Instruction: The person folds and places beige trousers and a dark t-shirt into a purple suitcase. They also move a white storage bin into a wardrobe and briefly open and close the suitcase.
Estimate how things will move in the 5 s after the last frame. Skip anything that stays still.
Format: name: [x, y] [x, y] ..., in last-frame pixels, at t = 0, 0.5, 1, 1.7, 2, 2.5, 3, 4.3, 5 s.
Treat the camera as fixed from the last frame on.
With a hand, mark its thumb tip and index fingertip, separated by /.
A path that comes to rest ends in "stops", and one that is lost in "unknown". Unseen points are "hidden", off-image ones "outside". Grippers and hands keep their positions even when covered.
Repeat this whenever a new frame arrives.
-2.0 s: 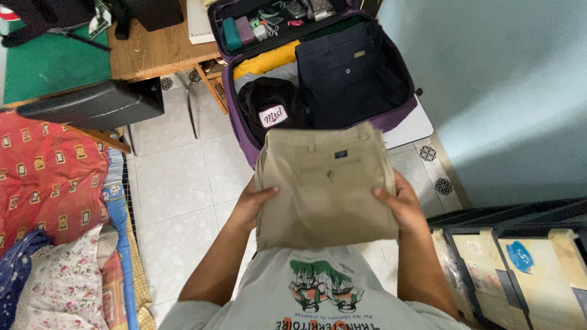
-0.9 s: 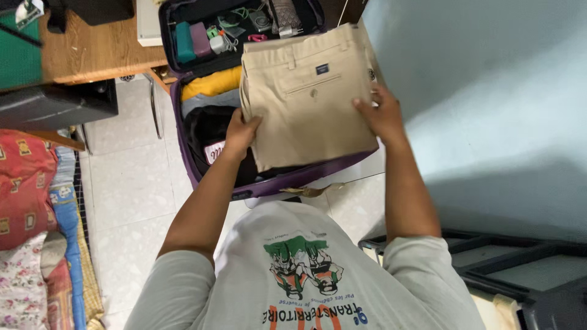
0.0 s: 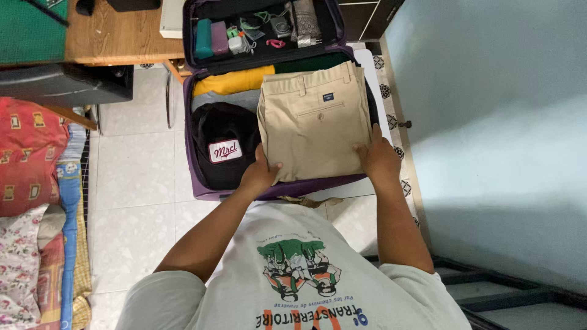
left hand: [280, 164]/[258, 141] [274, 166]/[280, 142] [296, 144]/[299, 136] [310, 151]/[300, 122] [301, 177]/[301, 143] [279, 209]/[277, 172] [244, 244]/[254, 217] outside outside
right hand: [355, 149]/[375, 127] [362, 150]/[370, 129] [334, 132]/[351, 101] [317, 121]/[328, 90] [320, 171]/[325, 133] [316, 164]/[322, 137] [280, 240]/[296, 222] outside outside

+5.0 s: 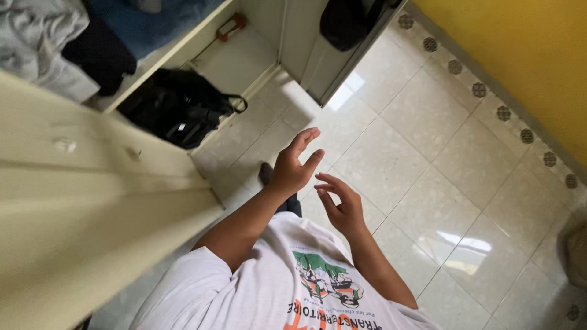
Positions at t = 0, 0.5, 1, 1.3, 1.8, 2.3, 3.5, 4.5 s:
plain beige trousers: hidden outside outside outside outside outside [337, 245] outside
left hand: [320, 153]/[313, 132] [299, 86]/[296, 78] [283, 96]/[280, 94] [269, 98]/[265, 97] [266, 110]/[263, 111] [270, 88]/[287, 91] [305, 270]/[276, 263] outside
right hand: [319, 192]/[321, 177] [354, 80]/[348, 76] [298, 29]/[295, 29] [286, 45]/[291, 41] [290, 31]/[287, 39] outside [290, 168]/[280, 199] outside

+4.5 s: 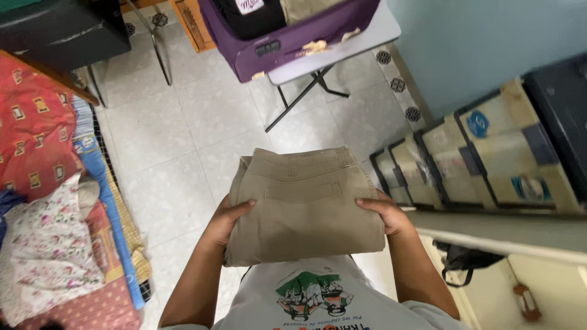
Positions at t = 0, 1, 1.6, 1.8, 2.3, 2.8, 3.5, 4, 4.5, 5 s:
plain beige trousers: [305, 206] outside outside outside outside stops
left hand: [253, 202]/[257, 185] [289, 7]/outside [288, 10]/outside [307, 29]/[313, 13] [305, 31]/[312, 11] [288, 38]/[299, 8] [297, 32]/[295, 7] [297, 51]/[288, 16] [301, 53]/[289, 19] [283, 47]/[280, 26]
right hand: [361, 201]/[350, 188] outside outside outside outside outside [350, 6]/outside outside outside outside

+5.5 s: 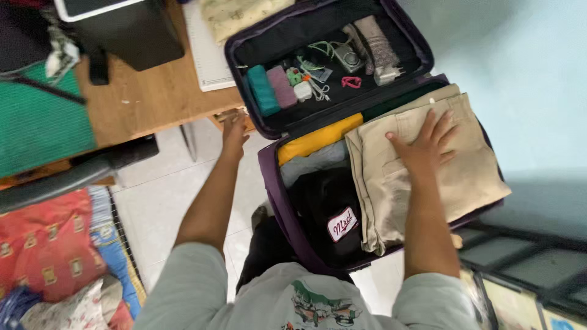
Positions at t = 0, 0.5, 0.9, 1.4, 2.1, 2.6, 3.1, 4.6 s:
purple suitcase: [358, 128] [351, 135] [341, 128] [342, 127] [329, 128] [334, 153] [359, 161] [341, 183]
left hand: [245, 110]/[245, 110] [260, 94]/[258, 82] [253, 94]/[247, 79] [252, 99]/[248, 84] [251, 132]/[254, 120] [247, 183]/[251, 166] [251, 242]/[274, 234] [249, 143]/[251, 144]
right hand: [387, 137]/[435, 111] [359, 210]/[390, 197] [357, 208]/[383, 196] [322, 169]/[337, 157] [209, 89]/[221, 85] [240, 167]/[261, 169] [302, 244]/[298, 240] [245, 215]/[250, 215]

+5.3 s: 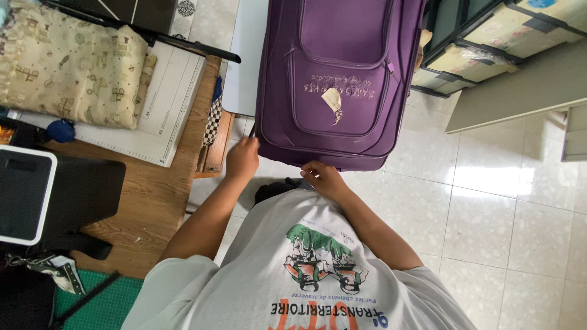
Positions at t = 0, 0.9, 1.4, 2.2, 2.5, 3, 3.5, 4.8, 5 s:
purple suitcase: [338, 73] [329, 69] [324, 48] [334, 37] [344, 24] outside [364, 30] [375, 28] [373, 26]
left hand: [256, 147]/[256, 145] [318, 150]/[304, 152] [378, 129]/[379, 102] [418, 90]/[397, 51] [441, 66]/[431, 22] [442, 48]/[448, 13] [442, 44]/[436, 16] [400, 136]/[404, 133] [383, 135]/[383, 136]
right hand: [303, 173]/[304, 169] [331, 171]/[331, 167] [397, 179]/[395, 176] [467, 142]/[462, 142] [489, 93]/[483, 94] [468, 40]/[461, 42] outside/[478, 1] [437, 59]/[428, 43] [431, 60]/[420, 44]

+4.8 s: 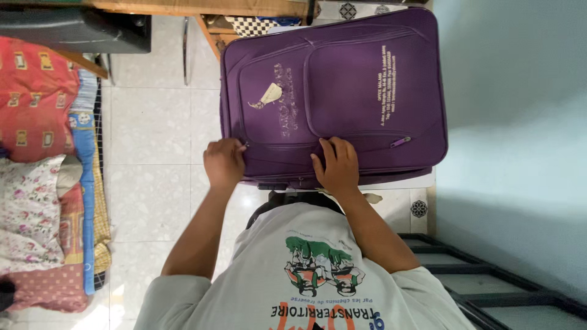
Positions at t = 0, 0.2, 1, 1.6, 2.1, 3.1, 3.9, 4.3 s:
purple suitcase: [330, 99] [330, 97] [338, 97] [319, 92] [320, 89] [319, 86] [313, 86] [299, 83]
left hand: [239, 147]/[241, 147] [234, 129]/[232, 128] [234, 64]/[228, 60] [225, 87]/[222, 80] [230, 119]/[234, 102] [239, 105]/[249, 92] [212, 139]/[223, 120] [138, 81]/[144, 78]
right hand: [313, 155]/[322, 139] [312, 150]/[320, 134] [294, 135]/[300, 126] [233, 114]/[237, 109] [243, 121]/[252, 105] [253, 83]/[251, 76] [220, 121]/[221, 116] [140, 87]/[139, 78]

